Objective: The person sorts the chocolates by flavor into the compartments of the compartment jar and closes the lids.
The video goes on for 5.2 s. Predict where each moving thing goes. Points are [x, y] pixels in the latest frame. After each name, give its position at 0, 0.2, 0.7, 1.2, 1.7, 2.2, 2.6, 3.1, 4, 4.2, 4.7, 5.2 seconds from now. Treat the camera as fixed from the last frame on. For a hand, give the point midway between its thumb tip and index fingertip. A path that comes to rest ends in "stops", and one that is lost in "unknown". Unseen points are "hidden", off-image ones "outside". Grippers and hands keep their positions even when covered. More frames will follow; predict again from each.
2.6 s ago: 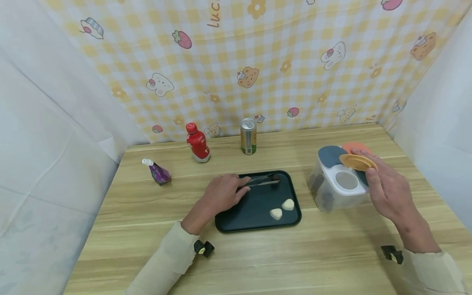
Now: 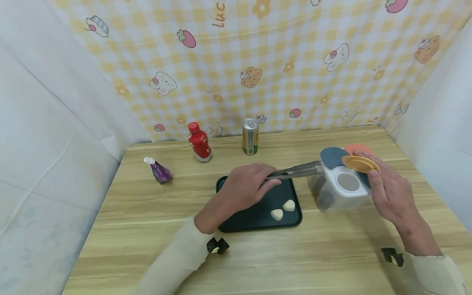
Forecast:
metal tongs: [289, 173] [274, 174] [231, 191] [209, 196] [207, 197] [206, 197] [208, 196] [200, 198] stops
left hand: [276, 180] [262, 181] [222, 195] [203, 201] [199, 203] [198, 203] [205, 196] [259, 184] [345, 167] [343, 170] [339, 174] [334, 174]
right hand: [362, 163] [363, 163] [361, 163] [362, 163] [363, 164] [362, 163] [362, 163] [364, 163] [365, 163] [364, 165] [357, 176] [358, 176]

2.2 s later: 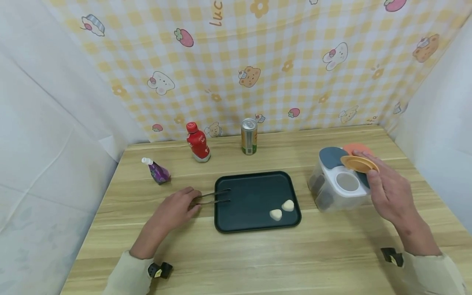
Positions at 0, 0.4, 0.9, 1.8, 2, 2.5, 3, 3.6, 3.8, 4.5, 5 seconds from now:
left hand: [197, 204] [203, 197] [258, 184] [344, 167] [342, 170] [338, 174] [333, 174] [345, 163] stops
right hand: [361, 163] [361, 163] [363, 163] [364, 163] [363, 165] [356, 176] [357, 176] [358, 172] [357, 172] [355, 173] [353, 173]

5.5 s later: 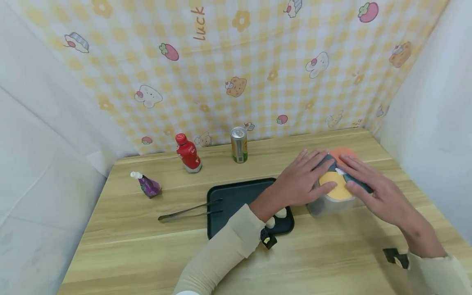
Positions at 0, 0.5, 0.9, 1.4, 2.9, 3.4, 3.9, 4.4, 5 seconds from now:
left hand: [334, 173] [340, 180] [337, 182] [326, 171] [323, 181] [325, 175] [327, 167] [328, 164] [306, 170]
right hand: [343, 172] [342, 158] [344, 160] [353, 177] [335, 184] [338, 179] [339, 175] [340, 174] [344, 173]

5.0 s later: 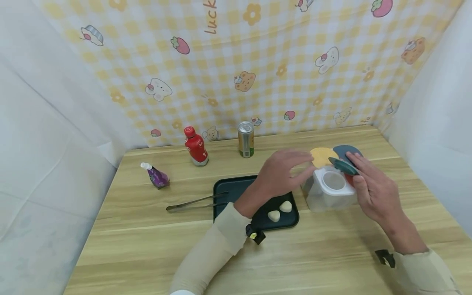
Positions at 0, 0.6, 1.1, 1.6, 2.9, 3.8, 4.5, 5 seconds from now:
metal tongs: [198, 202] [198, 202] [198, 202] [204, 201] [224, 206] [249, 220] [253, 219] [253, 219]
left hand: [313, 166] [237, 179] [207, 197] [198, 206] [218, 211] [243, 225] [248, 224] [248, 224]

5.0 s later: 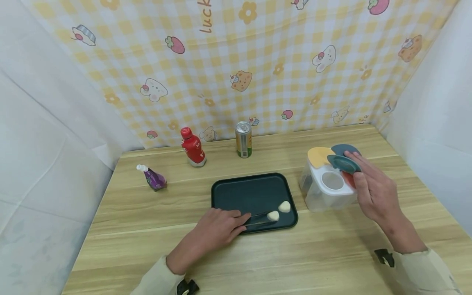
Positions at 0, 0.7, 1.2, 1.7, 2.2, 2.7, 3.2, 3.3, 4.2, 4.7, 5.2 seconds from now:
metal tongs: [251, 220] [270, 199] [305, 184] [306, 186] [304, 185] [293, 189] [267, 205] [264, 207] stops
white heart-shaped chocolate: [273, 216] [298, 192] [332, 178] [333, 179] [316, 201] stops
left hand: [246, 226] [263, 204] [296, 189] [297, 189] [297, 188] [288, 193] [262, 209] [259, 211] stops

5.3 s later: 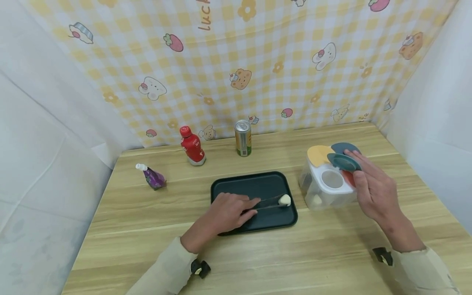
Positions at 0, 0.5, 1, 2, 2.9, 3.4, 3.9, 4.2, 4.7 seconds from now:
metal tongs: [260, 204] [277, 183] [301, 180] [303, 182] [243, 194] [210, 198] [204, 200] stops
white heart-shaped chocolate: [285, 200] [305, 175] [330, 173] hidden hidden hidden hidden hidden hidden
left hand: [257, 208] [271, 188] [294, 185] [295, 186] [237, 197] [203, 202] [195, 206] stops

